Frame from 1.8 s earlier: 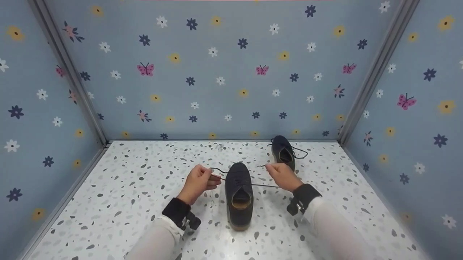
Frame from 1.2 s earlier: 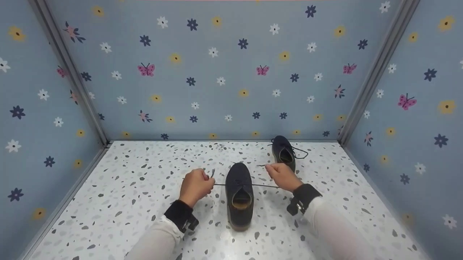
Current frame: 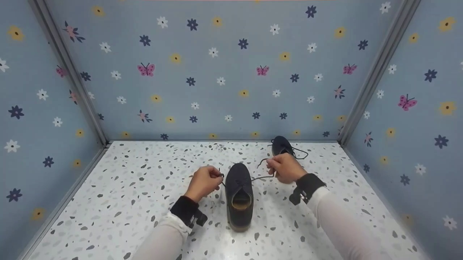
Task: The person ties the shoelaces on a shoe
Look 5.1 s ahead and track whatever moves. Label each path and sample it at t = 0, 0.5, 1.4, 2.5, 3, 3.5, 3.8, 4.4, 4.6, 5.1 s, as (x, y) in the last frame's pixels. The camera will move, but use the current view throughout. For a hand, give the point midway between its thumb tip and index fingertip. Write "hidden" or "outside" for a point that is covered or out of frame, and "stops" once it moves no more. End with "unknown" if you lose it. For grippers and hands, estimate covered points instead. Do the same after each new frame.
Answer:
dark shoelace: (239, 184) (240, 184) (240, 184) (227, 181) stops
left hand: (216, 174) (218, 175) (217, 177) (214, 177) (213, 176) (214, 172) (215, 171) (215, 169) (213, 168) (208, 179)
right hand: (263, 162) (259, 160) (256, 157) (226, 152) (242, 152) (236, 169) (228, 181) (231, 180) (233, 177) (235, 174)

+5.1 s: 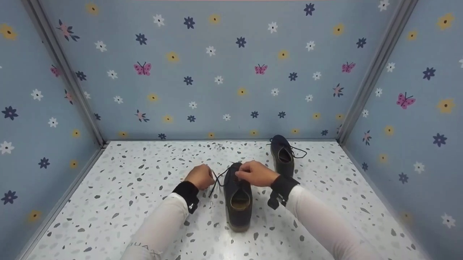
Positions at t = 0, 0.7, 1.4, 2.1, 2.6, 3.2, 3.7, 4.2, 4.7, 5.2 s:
dark shoelace: (225, 178) (227, 179) (226, 176) (235, 175) (238, 177) (243, 177) (246, 181) (240, 179) stops
left hand: (206, 179) (208, 181) (204, 169) (224, 172) (232, 178) (241, 186) (240, 185) (225, 169) (234, 169) (235, 174)
right hand: (234, 174) (235, 171) (237, 165) (241, 165) (242, 165) (242, 165) (243, 165) (241, 164) stops

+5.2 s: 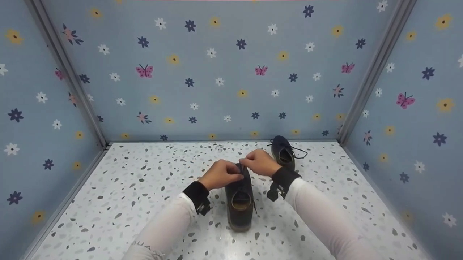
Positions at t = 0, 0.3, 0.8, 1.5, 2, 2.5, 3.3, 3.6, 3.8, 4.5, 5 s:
left hand: (236, 174) (236, 174) (235, 174) (234, 174) (232, 175) (231, 175) (227, 178) stops
right hand: (241, 161) (240, 161) (246, 157) (242, 187) (240, 188) (243, 185) (248, 180) (243, 179) (246, 178) (244, 178) (237, 178)

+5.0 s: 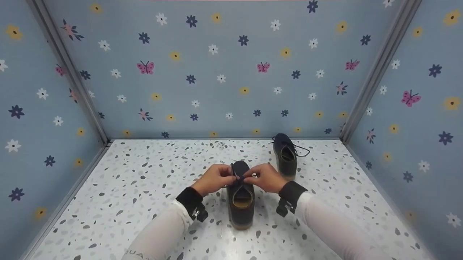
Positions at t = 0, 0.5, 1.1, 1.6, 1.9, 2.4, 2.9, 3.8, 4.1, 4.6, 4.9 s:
left hand: (229, 177) (230, 177) (231, 182) (233, 186) (227, 177) (233, 175) (235, 177) (231, 176) stops
right hand: (238, 176) (240, 177) (240, 176) (240, 177) (239, 178) (239, 177) (239, 177) (240, 177) (243, 178) (234, 185) (240, 178)

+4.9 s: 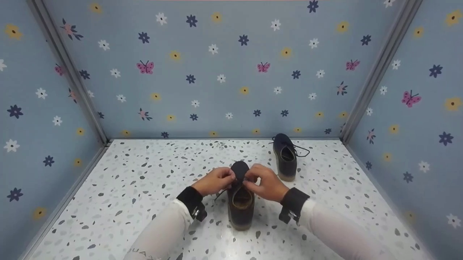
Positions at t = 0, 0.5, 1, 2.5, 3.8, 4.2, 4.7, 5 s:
left hand: (230, 176) (231, 174) (232, 175) (230, 177) (226, 171) (224, 171) (218, 172) (216, 173)
right hand: (240, 179) (244, 173) (246, 171) (250, 174) (257, 170) (258, 170) (261, 170) (264, 171)

